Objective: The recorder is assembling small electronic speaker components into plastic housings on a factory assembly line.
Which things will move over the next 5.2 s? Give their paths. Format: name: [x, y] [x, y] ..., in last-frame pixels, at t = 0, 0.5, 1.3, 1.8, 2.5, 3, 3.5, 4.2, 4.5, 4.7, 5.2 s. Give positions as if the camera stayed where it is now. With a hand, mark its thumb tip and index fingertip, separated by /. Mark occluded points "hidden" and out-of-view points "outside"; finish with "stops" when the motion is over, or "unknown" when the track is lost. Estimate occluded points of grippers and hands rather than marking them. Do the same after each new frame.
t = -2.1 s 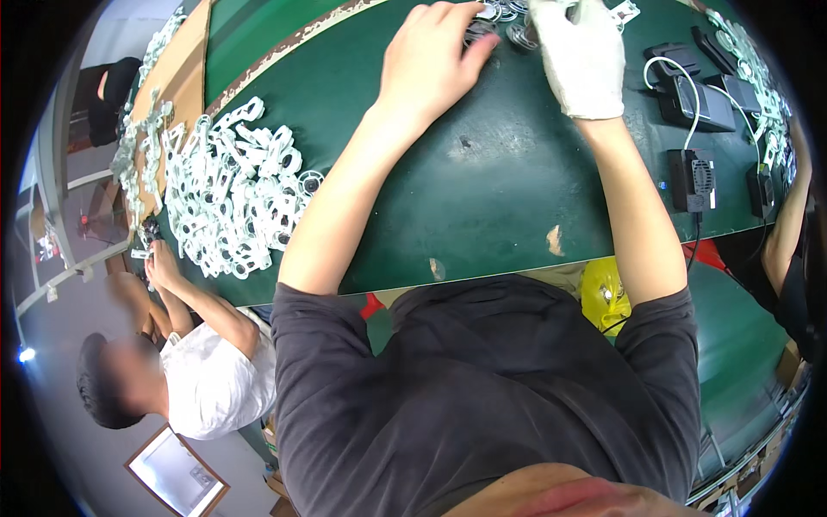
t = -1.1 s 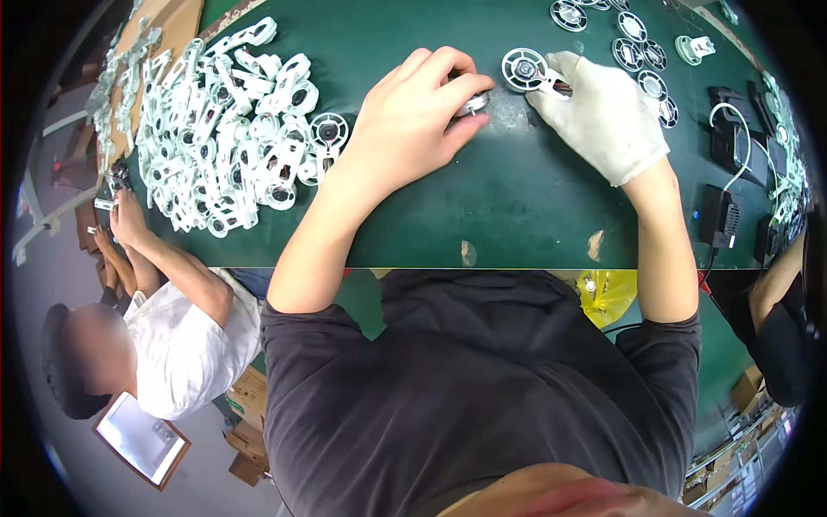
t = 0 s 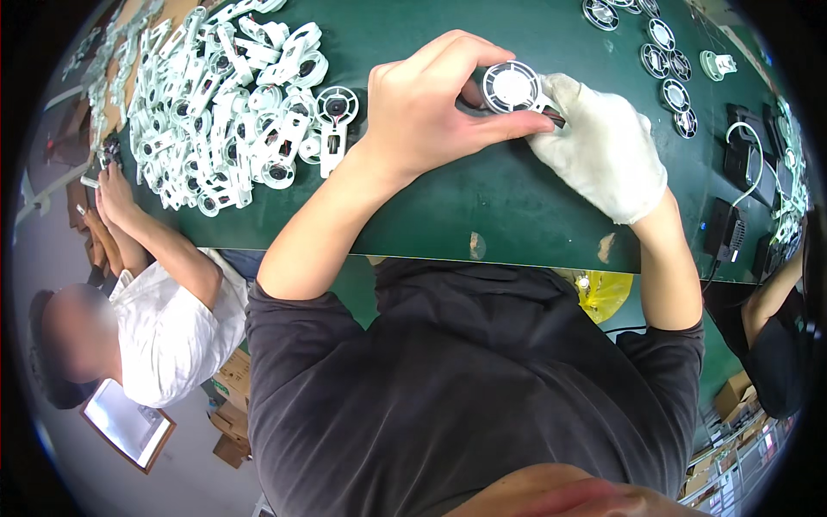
round silver grille cover: [512, 88] [514, 109] [508, 119] [506, 123] [517, 100] [517, 107] [509, 107] [495, 95] [516, 97] [522, 103] hidden
left hand: [528, 122]/[506, 62] [524, 142]/[517, 78] [539, 140]/[550, 95] [542, 146]/[554, 98] [519, 73]/[542, 71] [512, 73]/[528, 81] [532, 115]/[546, 84] [538, 103]/[546, 78] [521, 118]/[555, 63] [528, 132]/[556, 89] [484, 37]/[495, 26]
right hand: [540, 126]/[540, 83] [524, 134]/[515, 135] [502, 133]/[506, 101] [502, 134]/[510, 107] [518, 138]/[513, 150] [509, 142]/[518, 169] [503, 137]/[511, 122] [505, 117]/[510, 99] [532, 145]/[526, 163] [539, 159]/[536, 172] [538, 148]/[516, 149]

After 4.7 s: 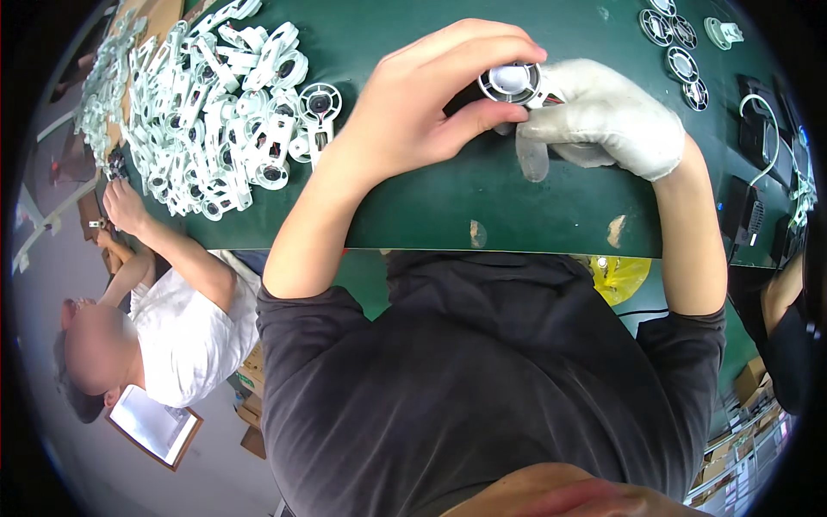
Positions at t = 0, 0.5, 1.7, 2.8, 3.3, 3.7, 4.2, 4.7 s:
white plastic housing with motor and wires: [543, 93] [535, 84] [517, 113] [511, 103] [531, 148] [526, 117] [516, 88] [526, 58]
round silver grille cover: [509, 80] hidden [432, 6] stops
left hand: [519, 111]/[543, 61] [458, 14]/[466, 1] [478, 82]/[508, 53] [481, 70]/[505, 48] [507, 126]/[525, 100] [479, 128]/[514, 83] [485, 103]/[508, 55] [495, 50]/[487, 19]
right hand: [534, 139]/[533, 152] [530, 128]/[509, 130] [565, 133]/[516, 119] [533, 103]/[514, 139] [552, 185]/[520, 178] [546, 149]/[501, 122] [556, 123]/[544, 137] [530, 75]/[519, 17]

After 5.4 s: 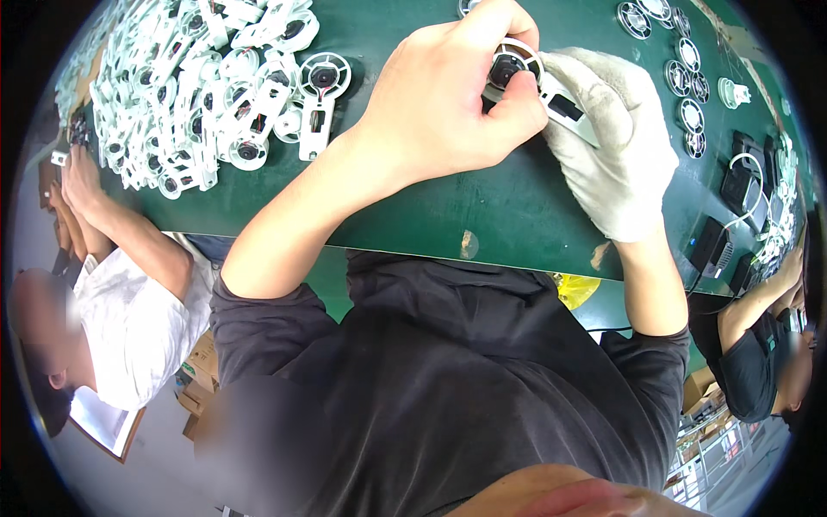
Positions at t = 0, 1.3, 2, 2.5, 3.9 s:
white plastic housing with motor and wires: [545, 93] [626, 28] [614, 29] [596, 40] [569, 116]
round silver grille cover: [467, 6] [496, 61] [470, 55] [469, 50] [537, 118]
left hand: [537, 74]/[535, 42] [510, 85]/[521, 22] [497, 74]/[522, 4] [471, 71]/[494, 20] [567, 142]/[596, 96]
right hand: [548, 110]/[545, 58] [607, 46]/[631, 20] [599, 52]/[623, 22] [586, 63]/[606, 27] [529, 137]/[529, 93]

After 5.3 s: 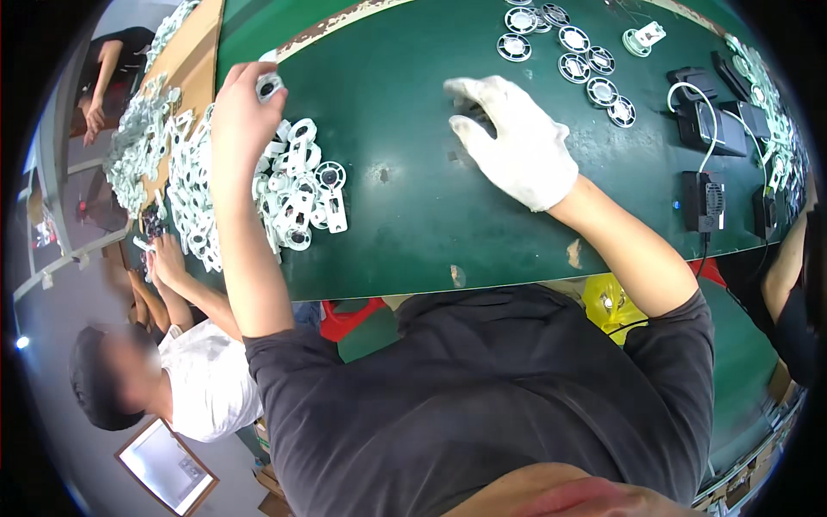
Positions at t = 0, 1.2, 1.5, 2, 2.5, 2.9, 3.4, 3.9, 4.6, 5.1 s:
white plastic housing with motor and wires: [267, 85] [504, 72] [504, 84] [513, 88] [501, 106] [499, 123] [492, 131] [483, 134] [477, 147] [475, 141]
round silver grille cover: [514, 48] [440, 95] [417, 101] [426, 116] [414, 118] [455, 121] [456, 124] [463, 149] [453, 158] [451, 148]
left hand: [285, 87]/[277, 66] [441, 99]/[419, 107] [418, 104]/[388, 101] [441, 127]/[440, 80] [451, 119]/[426, 76] [475, 113]/[465, 80] [478, 138]/[456, 102] [499, 167]/[487, 119] [492, 166]/[488, 132] [471, 147]/[483, 126]
right hand: [463, 126]/[455, 86] [494, 79]/[501, 53] [499, 95]/[501, 64] [508, 99]/[508, 68] [498, 114]/[489, 85] [498, 134]/[485, 97] [475, 143]/[470, 118] [469, 168]/[465, 139] [467, 168]/[462, 140] [465, 158]/[469, 147]

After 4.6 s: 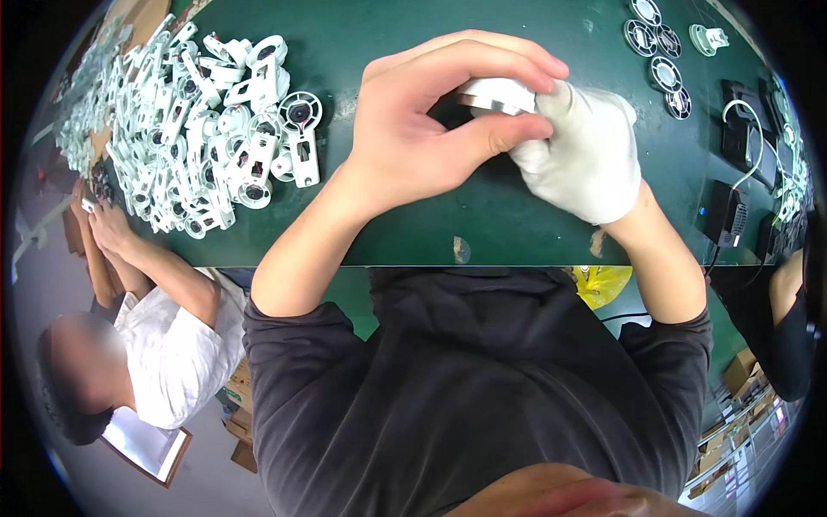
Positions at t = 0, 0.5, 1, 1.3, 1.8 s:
white plastic housing with motor and wires: [519, 96] [515, 87] outside outside hidden
round silver grille cover: [491, 105] [486, 90] outside hidden hidden
left hand: [540, 125]/[551, 81] [521, 95]/[535, 71] outside outside outside
right hand: [494, 118]/[495, 81] [492, 104]/[496, 91] [501, 46]/[506, 4] [500, 50]/[498, 14] [511, 49]/[510, 20]

